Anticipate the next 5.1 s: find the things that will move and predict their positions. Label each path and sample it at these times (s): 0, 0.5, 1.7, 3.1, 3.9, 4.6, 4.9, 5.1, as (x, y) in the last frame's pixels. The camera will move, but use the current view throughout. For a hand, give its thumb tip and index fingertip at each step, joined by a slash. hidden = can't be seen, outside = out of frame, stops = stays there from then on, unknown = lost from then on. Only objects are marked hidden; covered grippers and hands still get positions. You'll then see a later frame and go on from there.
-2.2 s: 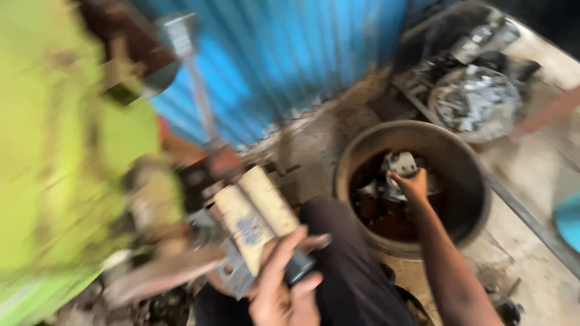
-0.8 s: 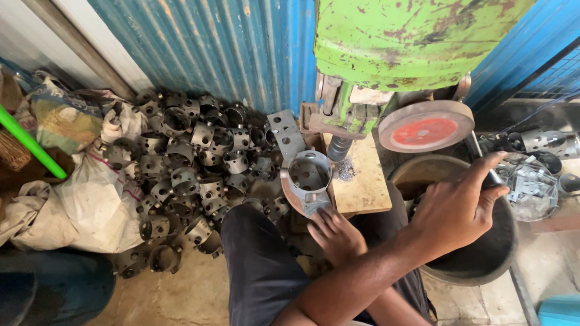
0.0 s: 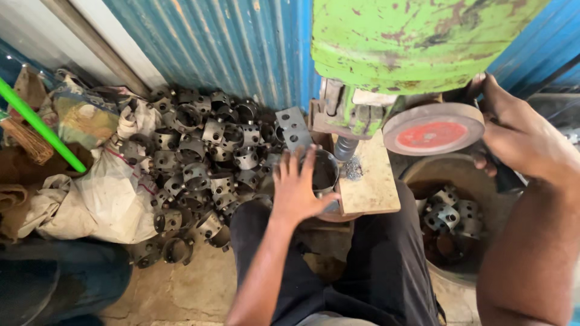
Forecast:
perforated metal ring with studs: (317, 172) (317, 167) (310, 156) (301, 148) stops
drill press feed lever with black grips: (475, 87) (491, 87) (460, 68) (434, 66) (426, 68) (415, 76) stops
left hand: (334, 195)/(311, 148) (329, 189)/(305, 143) (322, 175)/(298, 132) (312, 167)/(288, 128) (309, 164)/(292, 125) (310, 164)/(302, 123) stops
right hand: (469, 119)/(463, 99) (475, 117)/(494, 77) (437, 110)/(464, 63) (412, 104)/(410, 93) (411, 112)/(413, 84) (404, 118)/(414, 79) (402, 117)/(411, 82) (402, 120)/(409, 87)

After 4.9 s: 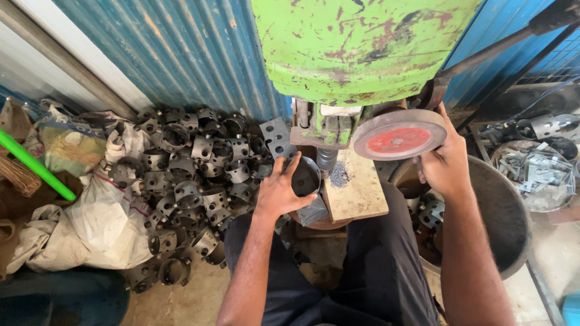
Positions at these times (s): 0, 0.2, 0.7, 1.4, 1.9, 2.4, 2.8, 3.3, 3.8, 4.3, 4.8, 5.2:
drill press feed lever with black grips: (434, 91) (433, 92) (426, 92) (423, 95) (422, 101) (426, 103) (418, 104) (419, 105) (420, 102) (416, 97) (407, 95) (406, 100)
left hand: (313, 198)/(297, 151) (313, 198)/(295, 152) (310, 196)/(295, 151) (315, 182)/(286, 149) (317, 185)/(291, 152) (318, 186)/(290, 153) (318, 184)/(292, 153) (320, 184)/(293, 153) (320, 181)/(292, 151) (321, 178)/(292, 147) (311, 186)/(285, 148) (309, 192)/(287, 152)
right hand: (424, 141)/(433, 96) (425, 144)/(429, 102) (422, 146)/(428, 117) (436, 122)/(433, 82) (422, 131)/(424, 94) (433, 140)/(433, 84) (407, 128)/(431, 85) (415, 135)/(431, 86) (408, 140)/(403, 126) (410, 143)/(418, 108) (401, 142)/(409, 107) (402, 147)/(412, 110)

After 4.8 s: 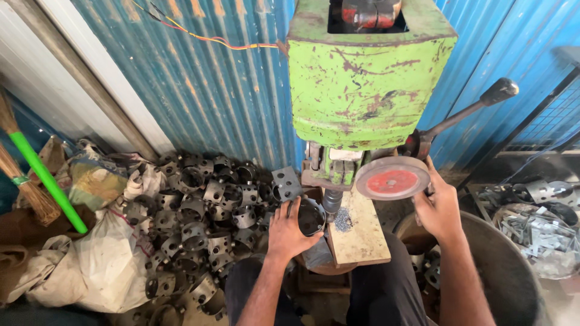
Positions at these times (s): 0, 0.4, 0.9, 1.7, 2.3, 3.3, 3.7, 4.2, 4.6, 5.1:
perforated metal ring with studs: (308, 217) (308, 222) (310, 222) stops
drill press feed lever with black grips: (420, 144) (421, 148) (426, 152) (428, 152) (430, 156) (435, 159) stops
left hand: (322, 234)/(297, 192) (320, 240)/(299, 196) (324, 239)/(301, 197) (324, 242)/(303, 199) (325, 245)/(304, 201) (335, 244)/(301, 203) (332, 242)/(296, 206) stops
right hand: (418, 190)/(423, 156) (419, 195)/(427, 159) (426, 192)/(426, 166) (428, 191)/(428, 165) (426, 193)/(429, 164) (443, 195)/(440, 196) (450, 202)/(429, 186) (455, 199)/(438, 192) (452, 200)/(432, 184) (433, 193)/(431, 174)

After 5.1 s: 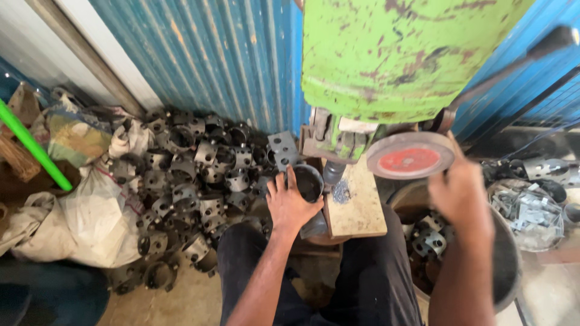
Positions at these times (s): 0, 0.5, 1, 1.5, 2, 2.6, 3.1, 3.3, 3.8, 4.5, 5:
left hand: (322, 198)/(287, 162) (316, 203)/(291, 160) (314, 203)/(293, 157) (314, 203)/(291, 160) (315, 204)/(291, 161) (317, 205)/(292, 162) (317, 205)/(292, 162) (317, 205)/(293, 162) (318, 206)/(294, 162) (319, 210)/(295, 165) (321, 211)/(295, 166)
right hand: (435, 155)/(436, 134) (424, 164)/(417, 144) (425, 164)/(418, 148) (444, 162)/(433, 152) (430, 158)/(421, 146) (431, 156)/(420, 145) (432, 159)/(422, 147) (431, 158)/(420, 149) (430, 155)/(422, 145) (441, 165)/(435, 144) (435, 166)/(426, 150)

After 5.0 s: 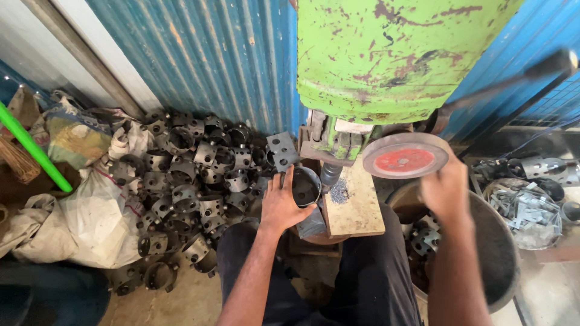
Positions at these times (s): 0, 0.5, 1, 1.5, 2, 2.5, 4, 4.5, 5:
left hand: (315, 206)/(290, 161) (312, 213)/(286, 174) (320, 210)/(295, 166) (322, 207)/(285, 170) (321, 209)/(286, 172) (321, 208)/(286, 171) (321, 210)/(295, 166) stops
right hand: (426, 159)/(417, 144) (451, 153)/(455, 161) (453, 158)/(445, 162) (451, 160)/(437, 151) (451, 163)/(435, 147) (426, 160)/(421, 143) (429, 164)/(435, 134) (429, 166)/(432, 134) (426, 163)/(426, 138)

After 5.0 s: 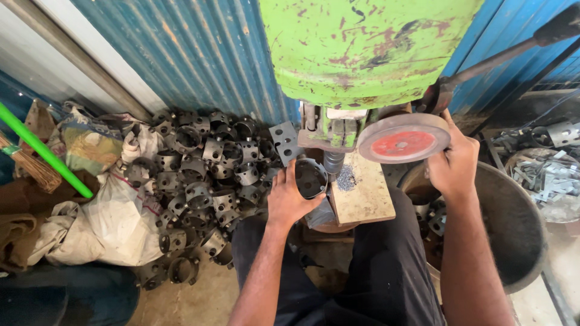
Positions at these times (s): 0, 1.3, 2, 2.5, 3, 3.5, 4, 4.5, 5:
perforated metal ring with studs: (308, 179) (222, 164) hidden hidden hidden hidden hidden hidden hidden
perforated metal ring with studs: (448, 222) (448, 222) (448, 222) (464, 218) (468, 232) (439, 240) (329, 216) (330, 207) (331, 201)
drill press feed lever with black grips: (440, 95) (456, 88) (466, 81) (446, 104) (451, 96) (529, 79) (518, 83) (515, 83) (511, 80)
left hand: (324, 195)/(291, 154) (238, 161)/(215, 141) (486, 199)/(447, 148) (468, 181)/(441, 170) (497, 198)/(462, 180) outside outside outside (349, 223)/(318, 167)
right hand: (433, 138)/(431, 110) (498, 105)/(506, 95) (476, 199)/(511, 172) (468, 212)/(503, 189) (469, 226)/(503, 222) (507, 246)/(521, 223) (336, 196)/(348, 197) outside/(527, 126) (516, 144)/(492, 80)

